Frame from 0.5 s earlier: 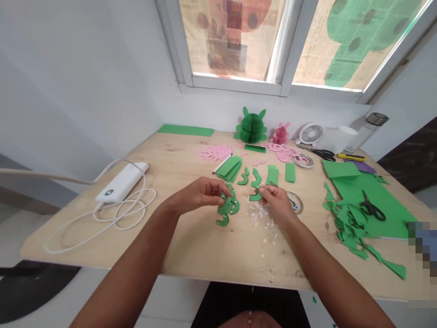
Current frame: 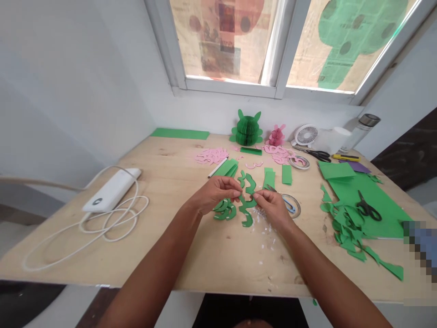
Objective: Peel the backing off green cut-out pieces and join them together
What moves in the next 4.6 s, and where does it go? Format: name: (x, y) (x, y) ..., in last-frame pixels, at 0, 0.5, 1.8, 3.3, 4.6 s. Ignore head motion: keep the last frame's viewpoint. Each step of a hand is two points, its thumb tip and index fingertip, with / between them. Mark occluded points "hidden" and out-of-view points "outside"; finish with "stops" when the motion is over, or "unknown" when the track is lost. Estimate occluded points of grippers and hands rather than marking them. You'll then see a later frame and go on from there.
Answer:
left hand: (242, 194)/(241, 192) (238, 183)/(236, 177) (247, 190)/(243, 195) stops

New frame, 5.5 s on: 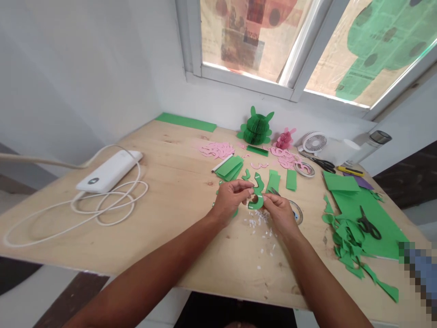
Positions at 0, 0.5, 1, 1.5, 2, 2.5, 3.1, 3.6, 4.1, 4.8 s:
right hand: (261, 197)/(254, 198) (261, 198)/(256, 199) (261, 198)/(255, 198) (260, 199)/(256, 201) (261, 197)/(257, 199) (262, 199)/(256, 199) (261, 198)/(257, 199) (260, 201)/(257, 202) (261, 202)/(258, 201) (255, 204)/(254, 203)

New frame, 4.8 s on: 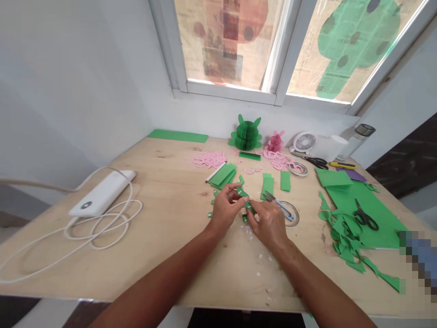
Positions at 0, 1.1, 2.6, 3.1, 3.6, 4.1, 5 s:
wavy green paper cut-out stack: (244, 198) (243, 202) (249, 196) (250, 195) (251, 193) (252, 193) (257, 191)
left hand: (249, 198)/(242, 187) (241, 190)/(239, 188) (248, 198)/(244, 194) (256, 207)/(253, 204) (255, 205)/(252, 201) (256, 207)/(254, 202) (254, 210)/(256, 200)
right hand: (249, 209)/(248, 208) (247, 212)/(247, 213) (256, 200)/(254, 203) (258, 200)/(254, 200) (258, 203)/(255, 189) (259, 198)/(256, 192) (259, 198)/(259, 199)

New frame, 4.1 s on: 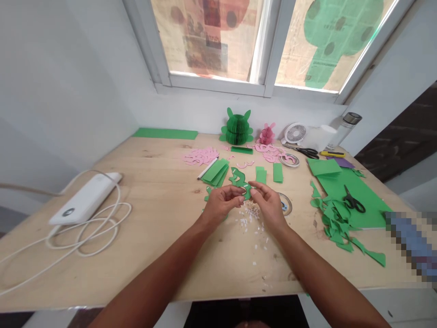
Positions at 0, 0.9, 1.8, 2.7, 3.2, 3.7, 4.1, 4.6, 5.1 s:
wavy green paper cut-out stack: (244, 186) (249, 184) (250, 180) (250, 180) (247, 181) (234, 189) (233, 193) (241, 196) (241, 195)
left hand: (248, 199)/(246, 195) (247, 202)/(249, 193) (246, 196)/(246, 194) (243, 197)/(242, 200) (239, 191)/(238, 193) (234, 187)/(234, 180) (228, 181)/(225, 186) (239, 188)/(237, 191) (238, 186)/(238, 191)
right hand: (251, 191)/(248, 185) (251, 190)/(251, 191) (251, 190)/(252, 191) (251, 191)/(252, 198) (250, 195)/(251, 203) (241, 204)/(243, 211) (239, 207)/(240, 211) (243, 201)/(243, 209) (243, 202)/(243, 209)

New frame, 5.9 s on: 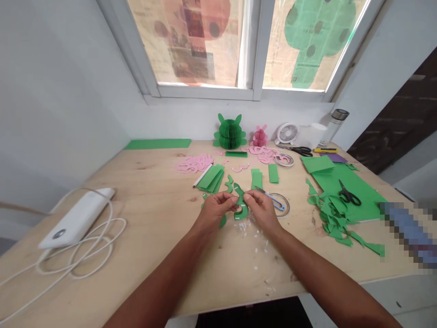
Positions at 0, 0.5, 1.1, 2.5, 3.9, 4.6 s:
wavy green paper cut-out stack: (241, 200) (236, 194) (238, 192) (237, 191) (244, 200) (243, 200)
left hand: (241, 199)/(237, 202) (237, 197)/(234, 199) (239, 197)/(236, 200) (237, 198)/(234, 193) (240, 200)/(245, 198) (237, 198)/(235, 191)
right hand: (245, 197)/(242, 204) (241, 202)/(241, 204) (242, 199)/(245, 208) (239, 207)/(240, 209) (245, 196)/(243, 198) (244, 200)/(243, 203)

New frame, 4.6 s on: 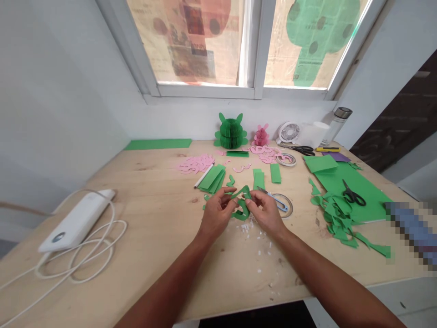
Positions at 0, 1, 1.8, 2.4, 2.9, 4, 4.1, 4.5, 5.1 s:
wavy green paper cut-out stack: (245, 200) (242, 206) (242, 207) (241, 210) (246, 201) (243, 206) (243, 206) (249, 198) (252, 195)
left hand: (239, 199)/(237, 191) (238, 200)/(241, 199) (238, 199)/(240, 202) (236, 200)/(240, 203) (235, 201)/(238, 205) (242, 199)/(240, 200) (240, 199)/(238, 200) (232, 199)/(232, 194) (249, 208)/(247, 199)
right hand: (246, 201)/(245, 204) (244, 206)/(245, 211) (245, 207)/(250, 215) (243, 208)/(250, 216) (249, 198)/(250, 205) (247, 205)/(249, 212) (247, 204)/(249, 212) (252, 193)/(248, 196) (254, 191)/(253, 195)

